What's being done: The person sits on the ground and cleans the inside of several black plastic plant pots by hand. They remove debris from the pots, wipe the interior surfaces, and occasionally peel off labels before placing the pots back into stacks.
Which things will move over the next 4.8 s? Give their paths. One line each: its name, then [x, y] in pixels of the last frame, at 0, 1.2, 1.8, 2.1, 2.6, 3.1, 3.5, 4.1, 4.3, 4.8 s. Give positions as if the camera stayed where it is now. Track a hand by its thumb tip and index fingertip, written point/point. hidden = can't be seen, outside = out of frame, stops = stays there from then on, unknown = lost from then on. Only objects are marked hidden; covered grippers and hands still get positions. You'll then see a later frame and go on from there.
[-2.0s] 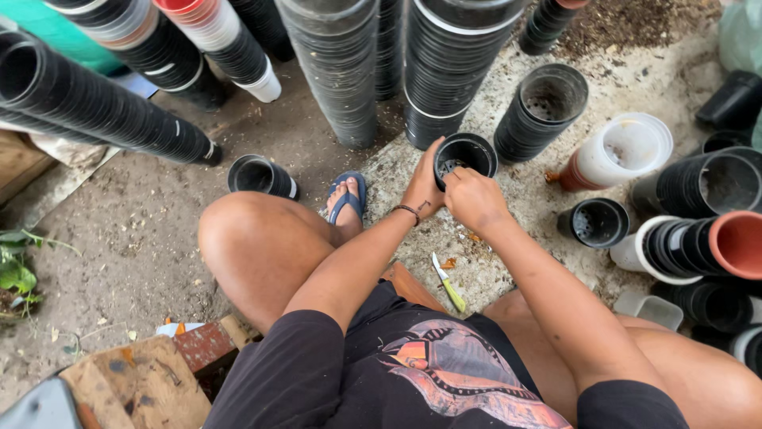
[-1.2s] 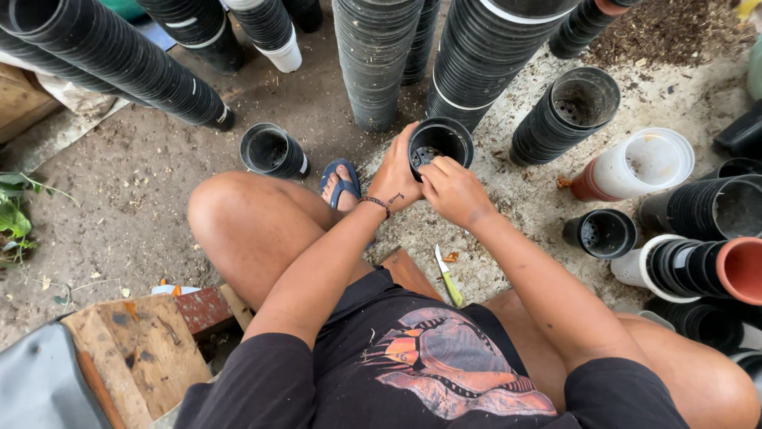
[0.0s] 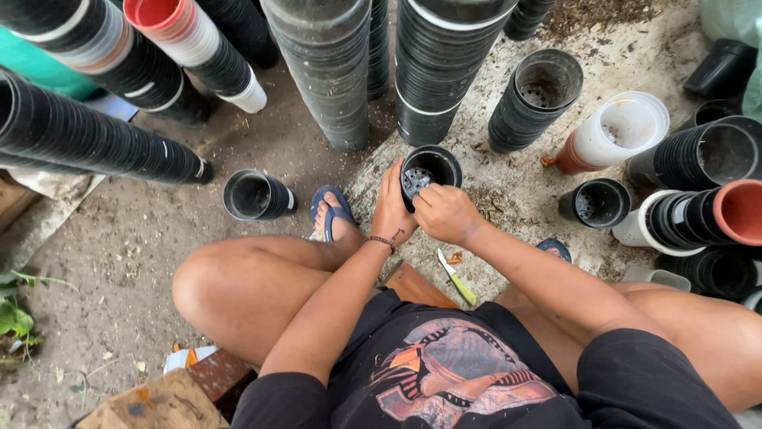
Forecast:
black pot with white label: [430, 174] [432, 161] [487, 155] [478, 166] [478, 175] [477, 174] [486, 167] [495, 150] [498, 158] [526, 168]
short stack of black pots: [423, 188] [413, 187] [412, 174] [405, 179] stops
left hand: [420, 204]/[399, 156] [435, 194]/[392, 142] [430, 198]/[390, 130] [438, 165]/[410, 116] [410, 133]/[410, 119] [423, 140]/[417, 123] [447, 154]/[438, 121] [530, 185]/[472, 110] [538, 188]/[494, 115] [547, 203]/[567, 148]
right hand: [419, 210]/[422, 207] [415, 193]/[427, 190] [516, 124]/[522, 143] [514, 140]/[499, 153] [510, 163]/[496, 166] [507, 161]/[493, 174] [518, 153]/[502, 161] [538, 129]/[512, 133] [538, 136]/[513, 139] [564, 122]/[537, 128]

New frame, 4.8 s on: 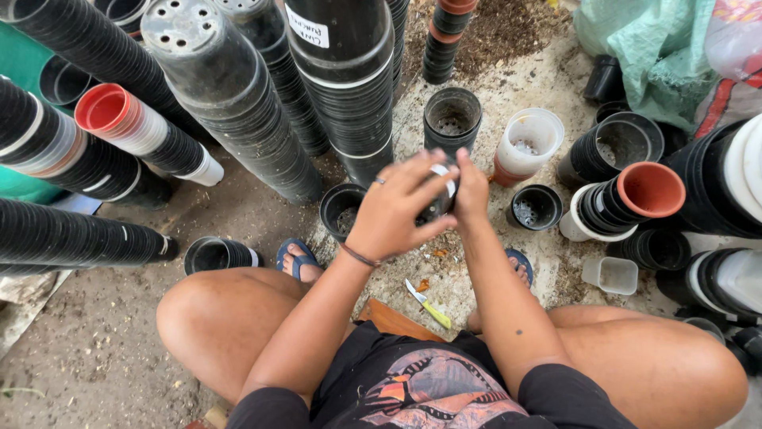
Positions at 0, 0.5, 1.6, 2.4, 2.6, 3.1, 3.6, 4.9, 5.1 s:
black pot with white label: [437, 193] [426, 186] [379, 179] [335, 208] [272, 178] [154, 269] [198, 267] [182, 268] [178, 275]
short stack of black pots with white label: [221, 256] [221, 256] [221, 256] [221, 256] [221, 256] [221, 256] [221, 256] [194, 274] [189, 281]
left hand: [447, 221]/[446, 173] [436, 216]/[402, 151] [381, 228]/[344, 132] [315, 198]/[352, 176] [254, 195]/[257, 128] [160, 270]/[116, 290] [215, 277]/[191, 292] [206, 268]/[161, 296] [208, 274]/[155, 312]
right hand: [467, 149]/[448, 157] [449, 157]/[462, 182] [386, 220]/[392, 204] [376, 281]/[349, 202] [367, 210]/[373, 201] [394, 220]/[392, 203] [382, 215]/[378, 198] [395, 215]/[398, 200] [398, 210]/[395, 197]

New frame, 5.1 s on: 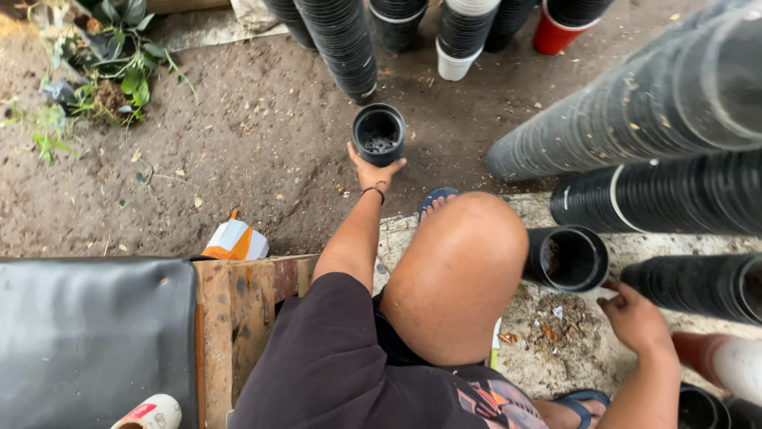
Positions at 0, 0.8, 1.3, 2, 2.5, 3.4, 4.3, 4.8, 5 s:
black pot with brown tape: [573, 259] [573, 259] [557, 266] [574, 269] [582, 264] [586, 276] [582, 285] [580, 288] [585, 291]
short stack of black pots: [562, 257] [562, 257] [551, 274] [561, 271] [569, 265] [568, 274] [569, 285] [568, 290] [571, 292]
short stack of black pots with white label: [379, 142] [380, 124] stops
left hand: [405, 160]/[345, 140] [453, 204]/[460, 219] [528, 296]/[540, 235] [554, 301]/[587, 235] [567, 293]/[601, 235] [564, 291]/[600, 245] [557, 309]/[597, 251] [553, 310]/[598, 259] [560, 308]/[603, 264]
right hand: [601, 300]/[607, 284] [667, 328]/[665, 291] [556, 312]/[559, 301] [566, 311]/[572, 313] [573, 307]/[581, 308] [584, 310]/[594, 315] [569, 309]/[574, 306] [561, 298]/[574, 308] [563, 299]/[575, 307]

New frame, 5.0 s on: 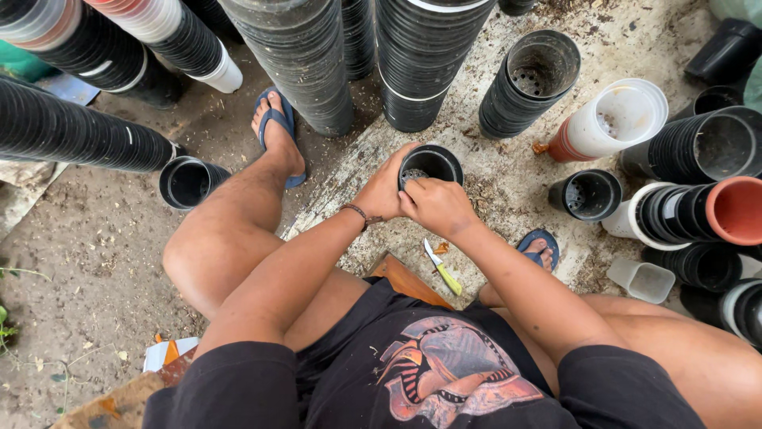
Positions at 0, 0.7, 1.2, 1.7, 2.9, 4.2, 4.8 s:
black pot with brown tape: [430, 172] [441, 170] [450, 118] [478, 149] [449, 148] [516, 178] [536, 145]
short stack of black pots: [426, 180] [434, 177] [394, 170] [398, 184] [394, 164] stops
left hand: [418, 202]/[414, 144] [428, 194]/[419, 142] [422, 186]/[385, 127] [404, 229]/[378, 143] [399, 213]/[379, 125] [532, 228]/[548, 141] [525, 167]/[524, 75]
right hand: [402, 198]/[416, 196] [417, 192]/[426, 195] [473, 152]/[479, 160] [510, 131]/[509, 139] [483, 138]/[471, 148] [506, 119]/[490, 121] [577, 112]/[573, 89]

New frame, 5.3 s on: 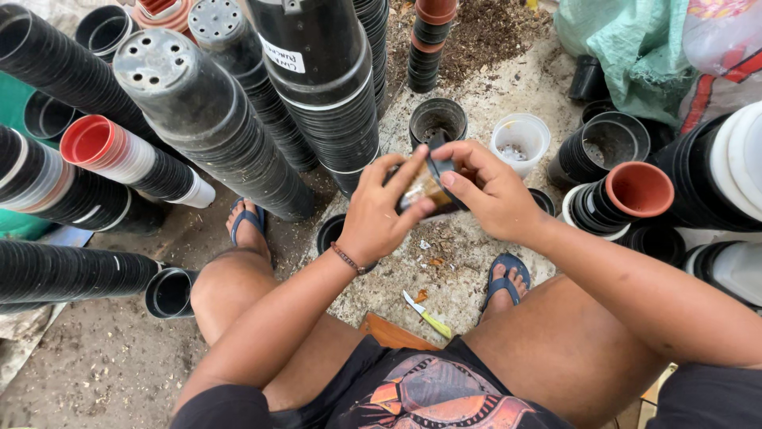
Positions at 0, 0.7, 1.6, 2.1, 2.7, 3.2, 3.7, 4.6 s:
black pot with brown tape: [429, 181] [434, 189] [448, 196] [449, 201] [446, 195] [450, 200] [449, 194] [448, 211]
left hand: [432, 205]/[422, 149] [423, 180]/[413, 146] [440, 220]/[438, 193] [435, 219]/[437, 192] [433, 219]/[435, 198] [437, 223]/[438, 198] [440, 220]/[436, 201] [431, 219]/[429, 206]

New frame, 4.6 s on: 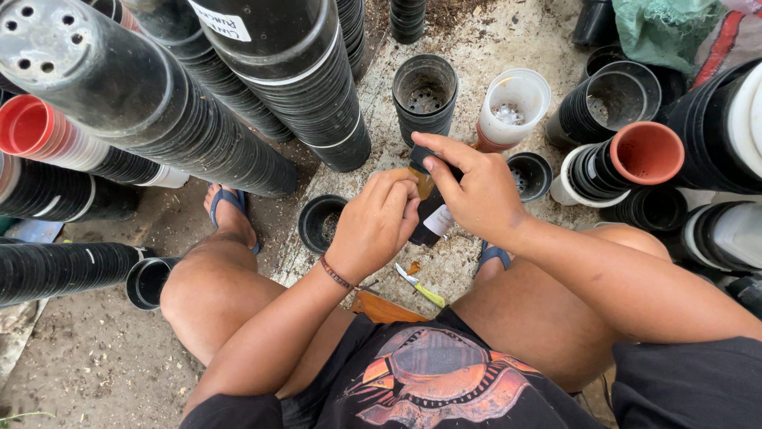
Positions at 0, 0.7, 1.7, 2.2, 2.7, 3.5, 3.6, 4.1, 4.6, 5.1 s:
black pot with brown tape: [432, 197] [427, 195] [484, 178] [512, 178] [511, 185] [519, 186] [518, 188] [518, 188] [518, 185] [475, 215]
scrap of brown tape: hidden hidden [393, 165] [427, 204] hidden hidden hidden hidden hidden hidden
left hand: [414, 206]/[410, 193] [412, 195]/[407, 187] [388, 166]/[379, 159] [421, 206]/[419, 201] [423, 201]/[427, 192] [436, 206]/[427, 212] [437, 209]/[435, 207] [442, 226]/[433, 219] [432, 208]/[434, 201] [449, 236]/[450, 181]
right hand: [428, 162]/[419, 135] [434, 159]/[425, 133] [505, 134]/[489, 123] [536, 131]/[519, 117] [535, 137]/[518, 123] [557, 134]/[539, 118] [554, 137]/[539, 120] [553, 137]/[537, 122] [552, 136]/[536, 119] [491, 153]/[476, 149]

